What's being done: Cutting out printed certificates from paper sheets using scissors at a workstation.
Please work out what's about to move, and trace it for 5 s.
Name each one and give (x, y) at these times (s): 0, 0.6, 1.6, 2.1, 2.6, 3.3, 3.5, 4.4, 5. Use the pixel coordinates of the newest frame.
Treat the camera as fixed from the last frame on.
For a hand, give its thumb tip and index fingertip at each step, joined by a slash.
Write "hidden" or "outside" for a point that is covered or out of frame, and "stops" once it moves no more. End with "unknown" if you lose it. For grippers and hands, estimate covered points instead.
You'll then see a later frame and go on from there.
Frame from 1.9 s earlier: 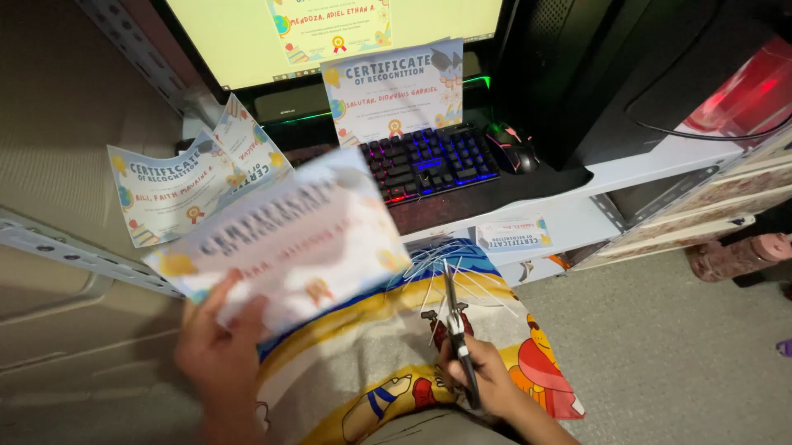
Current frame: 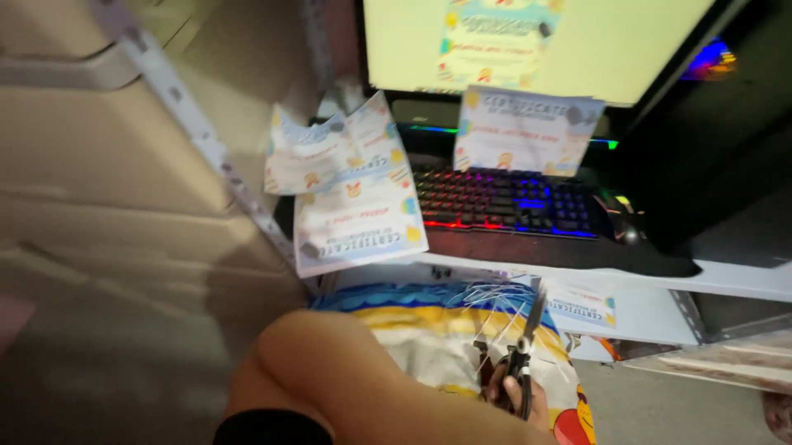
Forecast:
black-handled scissors: (521, 356) (512, 362) (424, 373) (424, 382) (488, 352) (602, 305) (615, 307) (519, 368) (518, 361)
certificate printed with Rili: (314, 155) (314, 155) (303, 124) (361, 87) (440, 218) (463, 282) (472, 271) (429, 248) (429, 254)
right hand: (503, 375)/(492, 385) (496, 378)/(485, 387) (423, 390)/(419, 398) (423, 402)/(422, 402) (488, 382)/(472, 399) (530, 329)/(545, 329) (535, 317)/(550, 322) (521, 420)/(486, 397) (519, 402)/(489, 393)

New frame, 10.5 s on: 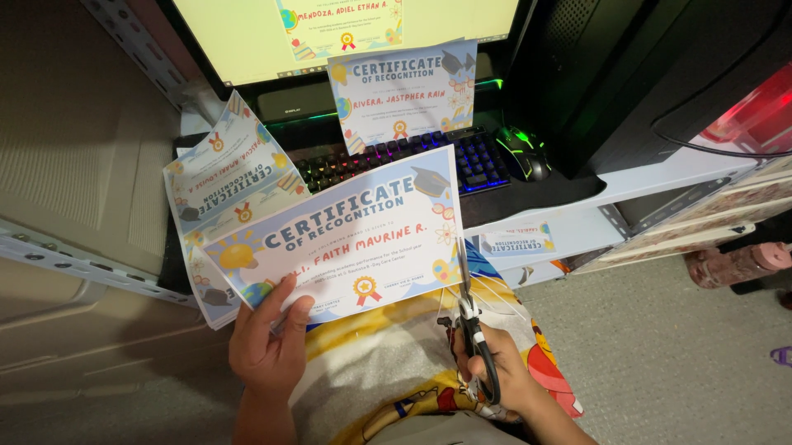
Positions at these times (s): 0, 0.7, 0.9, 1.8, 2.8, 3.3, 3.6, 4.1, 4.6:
certificate printed with Rili: (346, 240) (346, 240) (346, 240) (355, 249) (357, 250) (356, 261) (364, 269) (365, 268) (369, 275)
left hand: (306, 304)/(289, 284) (306, 305)/(289, 285) (306, 306)/(288, 286) (310, 313)/(295, 295) (319, 306)/(312, 284) (319, 312)/(301, 281) (322, 321)/(309, 297) (324, 320)/(310, 297) (327, 325)/(314, 300)
right hand: (476, 362)/(461, 361) (477, 360)/(464, 365) (476, 359)/(464, 365) (476, 357)/(463, 364) (462, 360)/(463, 367) (461, 358)/(464, 366) stops

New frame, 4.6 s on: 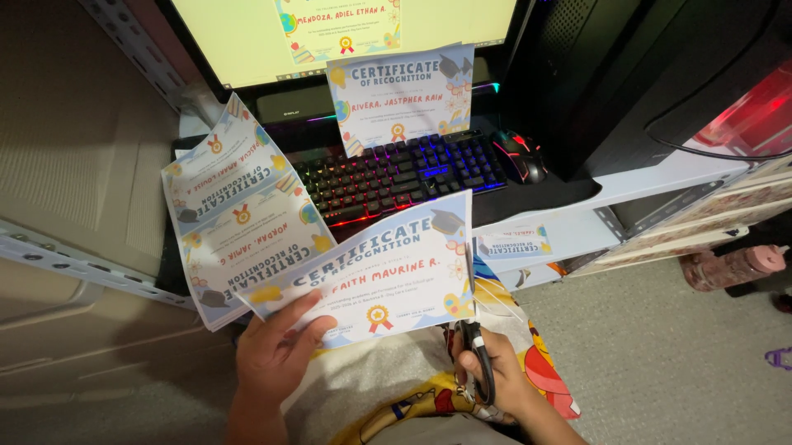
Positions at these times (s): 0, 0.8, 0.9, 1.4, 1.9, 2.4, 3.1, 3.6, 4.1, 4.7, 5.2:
black-handled scissors: (471, 324) (471, 324) (474, 325) (476, 324) (477, 322) (481, 320) (489, 317) (487, 315) (494, 311) (496, 310) (471, 292)
certificate printed with Rili: (368, 276) (368, 274) (371, 278) (374, 280) (373, 279) (379, 285) (387, 292) (386, 291) (391, 297) (392, 298) (373, 281)
left hand: (325, 325)/(313, 301) (326, 328)/(313, 302) (327, 330)/(316, 304) (331, 332)/(320, 306) (330, 333)/(319, 305) (335, 337)/(324, 309) (341, 339)/(332, 310) (341, 340)/(331, 311) (344, 341)/(335, 312) (345, 343)/(338, 313) (331, 322)/(322, 290)
right hand: (460, 353)/(459, 362) (460, 350)/(459, 363) (462, 351)/(457, 364) (462, 348)/(461, 363) (462, 345)/(461, 364) (465, 345)/(456, 353) (468, 344)/(457, 345) (467, 343)/(455, 343) (479, 348)/(460, 347) (474, 344)/(461, 353) (462, 324)/(455, 341)

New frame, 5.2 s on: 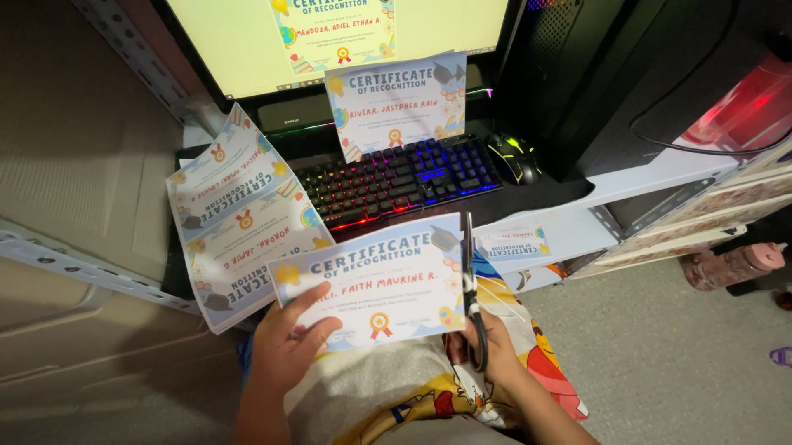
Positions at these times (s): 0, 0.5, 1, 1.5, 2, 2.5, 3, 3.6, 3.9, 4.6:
black-handled scissors: (470, 290) (492, 267) (507, 273) (503, 272) (442, 334) (446, 327) (436, 330) (463, 325) (453, 332) (451, 330)
certificate printed with Rili: (374, 282) (391, 299) (407, 270) (358, 232) (329, 225) (341, 235) (328, 217) (308, 216) (311, 218) (329, 227)
left hand: (333, 322)/(324, 291) (346, 285)/(351, 262) (393, 312)/(364, 263) (348, 272)/(348, 251) (329, 282)/(313, 246) (329, 281)/(308, 246) (315, 261)/(306, 232) (325, 278)/(284, 241) (329, 285)/(285, 247) (343, 290)/(304, 251)
right hand: (462, 322)/(456, 339) (458, 314)/(469, 312) (457, 302)/(456, 299) (463, 312)/(461, 316) (449, 384)/(424, 362) (445, 374)/(429, 359) (430, 363)/(434, 351) (457, 365)/(438, 331) (461, 376)/(426, 338) (458, 373)/(429, 338)

